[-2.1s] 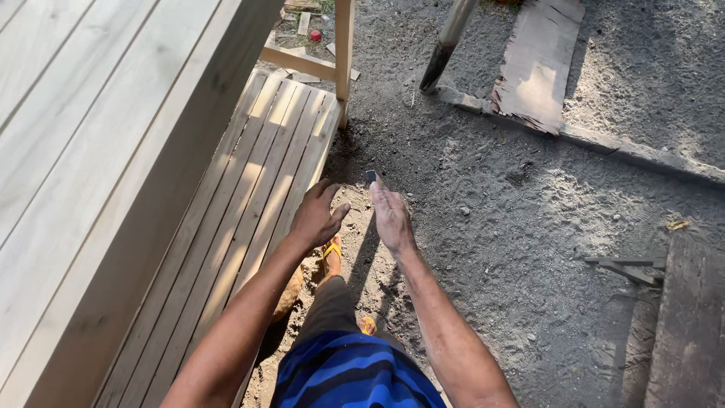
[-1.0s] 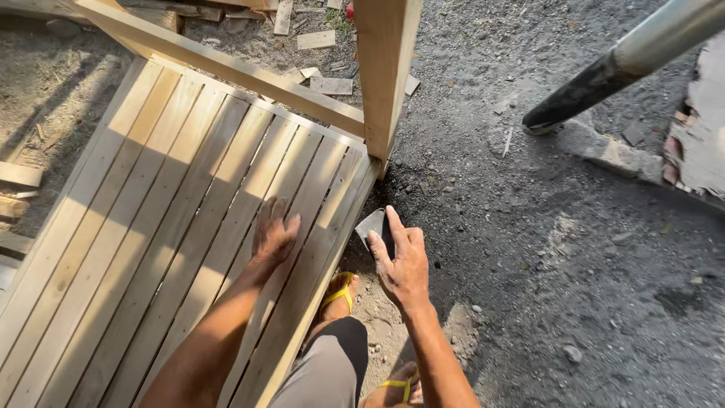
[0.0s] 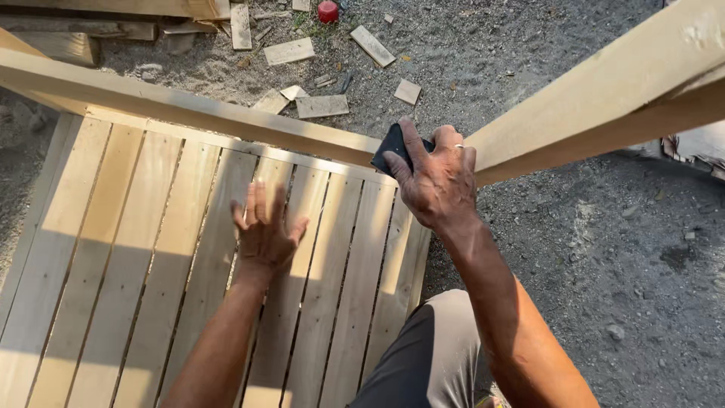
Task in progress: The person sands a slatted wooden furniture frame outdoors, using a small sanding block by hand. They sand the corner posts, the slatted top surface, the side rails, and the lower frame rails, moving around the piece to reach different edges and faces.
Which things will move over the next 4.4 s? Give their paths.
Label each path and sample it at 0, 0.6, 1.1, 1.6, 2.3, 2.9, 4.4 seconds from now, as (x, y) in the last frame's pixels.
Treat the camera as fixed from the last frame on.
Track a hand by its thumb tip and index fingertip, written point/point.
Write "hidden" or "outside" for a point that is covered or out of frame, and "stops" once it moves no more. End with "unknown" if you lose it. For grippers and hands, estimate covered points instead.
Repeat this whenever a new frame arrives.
small black sanding block: (395, 148) (397, 160) (386, 149) (351, 142) (381, 146) (368, 151) (393, 152)
left hand: (311, 226)/(284, 191) (296, 220)/(265, 185) (308, 195)/(287, 168) (341, 116)/(321, 113) (356, 122)/(318, 122) (343, 101)/(320, 121) (341, 103)/(316, 117)
right hand: (390, 168)/(407, 129) (378, 166)/(388, 138) (374, 167)/(392, 138) (355, 158)/(377, 137) (359, 156)/(377, 144) (362, 162)/(375, 145) (381, 159)/(384, 133)

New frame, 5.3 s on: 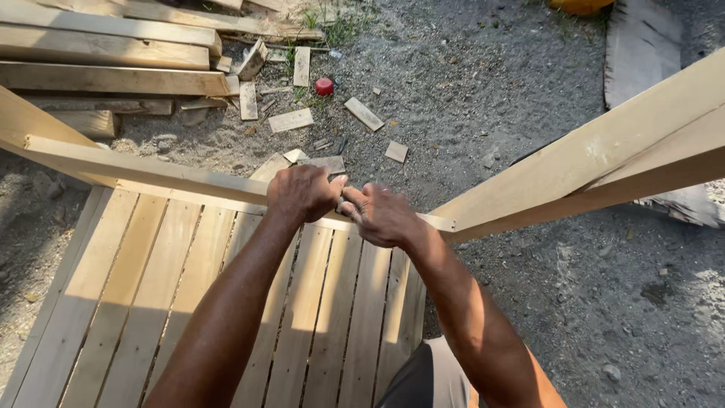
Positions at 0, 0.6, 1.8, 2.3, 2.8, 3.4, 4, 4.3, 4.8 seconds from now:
small black sanding block: (343, 204) (365, 205) (369, 208) (340, 196) (300, 179) hidden hidden hidden hidden
left hand: (345, 176)/(320, 184) (344, 167)/(329, 177) (378, 221)/(360, 195) (342, 188)/(327, 187) (300, 169)/(279, 151) (260, 157)/(188, 170) (209, 146)/(118, 157) (240, 158)/(168, 161) (269, 161)/(207, 170)
right hand: (360, 210)/(359, 201) (360, 215)/(363, 196) (394, 170)/(396, 177) (392, 178)/(393, 172) (397, 176)/(395, 177) (357, 176)/(363, 191) (358, 179)/(366, 197) (356, 179)/(369, 203) (339, 177)/(349, 190)

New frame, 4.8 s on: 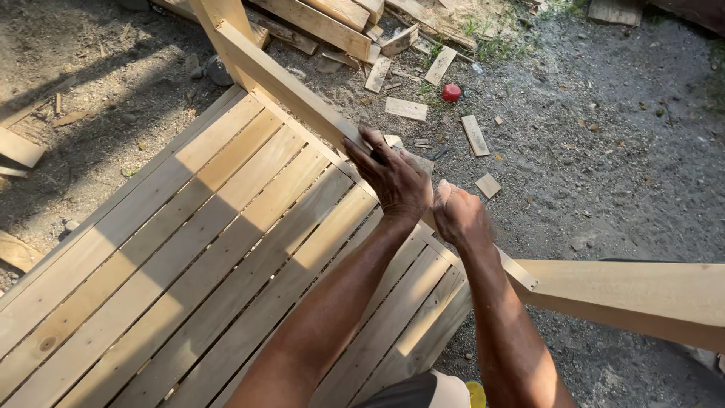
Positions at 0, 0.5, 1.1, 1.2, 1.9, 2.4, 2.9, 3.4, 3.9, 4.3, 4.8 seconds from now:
small black sanding block: hidden hidden hidden hidden (265, 62) (275, 59) (252, 50) (258, 50) (264, 50) (267, 55) (290, 76)
left hand: (390, 138)/(338, 120) (385, 106)/(325, 76) (381, 99)/(325, 69) (343, 58)/(279, 32) (280, 32)/(231, 31) (320, 54)/(240, 27) (318, 54)/(253, 20) (329, 49)/(282, 46) (301, 34)/(246, 5) (301, 44)/(252, 9) (306, 50)/(257, 11)
right hand: (445, 185)/(443, 201) (442, 180)/(439, 196) (445, 183)/(443, 201) (440, 181)/(442, 199) (373, 165)/(398, 135) (371, 163)/(391, 157) (369, 168)/(396, 160) (368, 168)/(397, 166) stops

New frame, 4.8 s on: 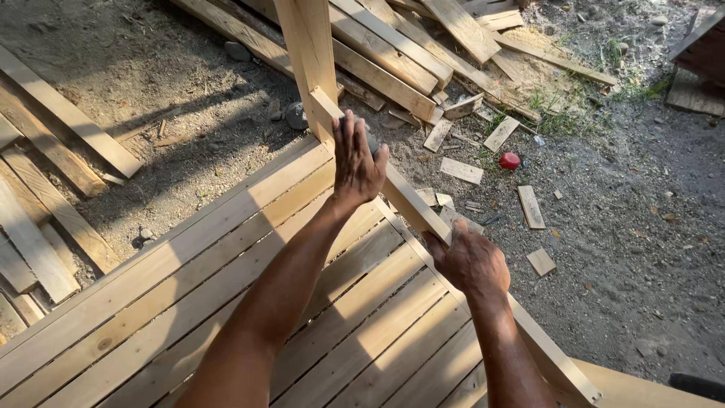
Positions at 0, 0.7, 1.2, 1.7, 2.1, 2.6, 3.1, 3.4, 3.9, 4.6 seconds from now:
small black sanding block: (367, 141) (371, 145) (384, 165) (379, 154) (360, 137) (365, 144) (401, 183) (424, 233) (433, 229) (496, 294)
left hand: (385, 122)/(350, 86) (397, 148)/(364, 112) (409, 166)/(377, 127) (402, 157)/(383, 137) (387, 138)/(371, 115) (393, 145)/(373, 117) (423, 189)/(410, 153) (415, 224)/(410, 181) (409, 290)/(392, 247) (487, 243)/(482, 208)
right hand: (426, 234)/(455, 233) (425, 237)/(452, 235) (425, 235)/(452, 235) (424, 235)/(452, 238) (425, 238)/(450, 237) (426, 238)/(450, 240) (423, 248)/(454, 201) (428, 239)/(439, 201) (438, 239)/(442, 208) (472, 302)/(497, 277)

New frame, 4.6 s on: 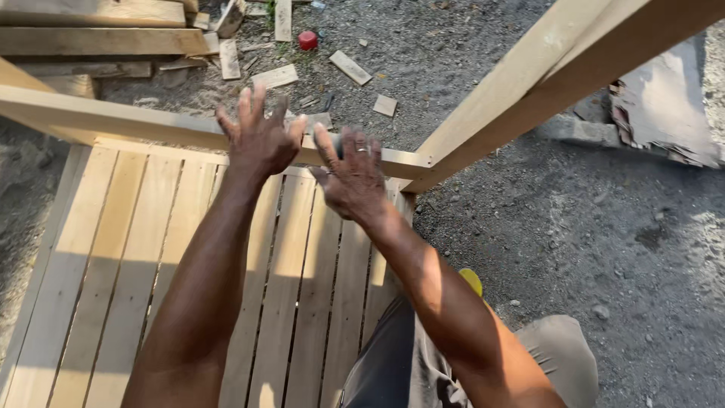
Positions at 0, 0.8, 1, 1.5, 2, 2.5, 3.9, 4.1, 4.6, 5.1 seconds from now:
small black sanding block: (335, 145) hidden hidden hidden (384, 154) hidden (561, 59) (576, 48) (519, 100) (587, 42)
left hand: (295, 110)/(270, 85) (290, 129)/(272, 140) (290, 126)/(270, 139) (293, 128)/(276, 142) (295, 128)/(275, 140) (292, 126)/(273, 143) (366, 131)/(331, 134) (371, 139)/(334, 135) (392, 154)/(381, 143) (469, 120)/(453, 72)
right hand: (324, 167)/(326, 131) (380, 174)/(377, 135) (369, 168)/(354, 129) (375, 175)/(357, 134) (388, 179)/(374, 136) (391, 175)/(384, 133) (540, 87)/(476, 73) (539, 76)/(486, 52) (536, 101)/(473, 85) (525, 100)/(515, 50)

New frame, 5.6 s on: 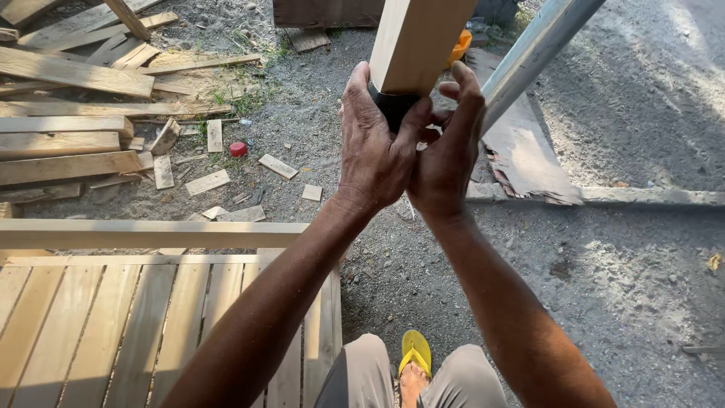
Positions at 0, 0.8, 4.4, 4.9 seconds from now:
small black sanding block: (395, 108) (364, 164) hidden (359, 193)
left hand: (418, 110)/(360, 64) (380, 157)/(351, 108) unknown
right hand: (409, 113)/(446, 74) (446, 55)/(428, 45) (447, 78)/(472, 59) (456, 80)/(482, 65)

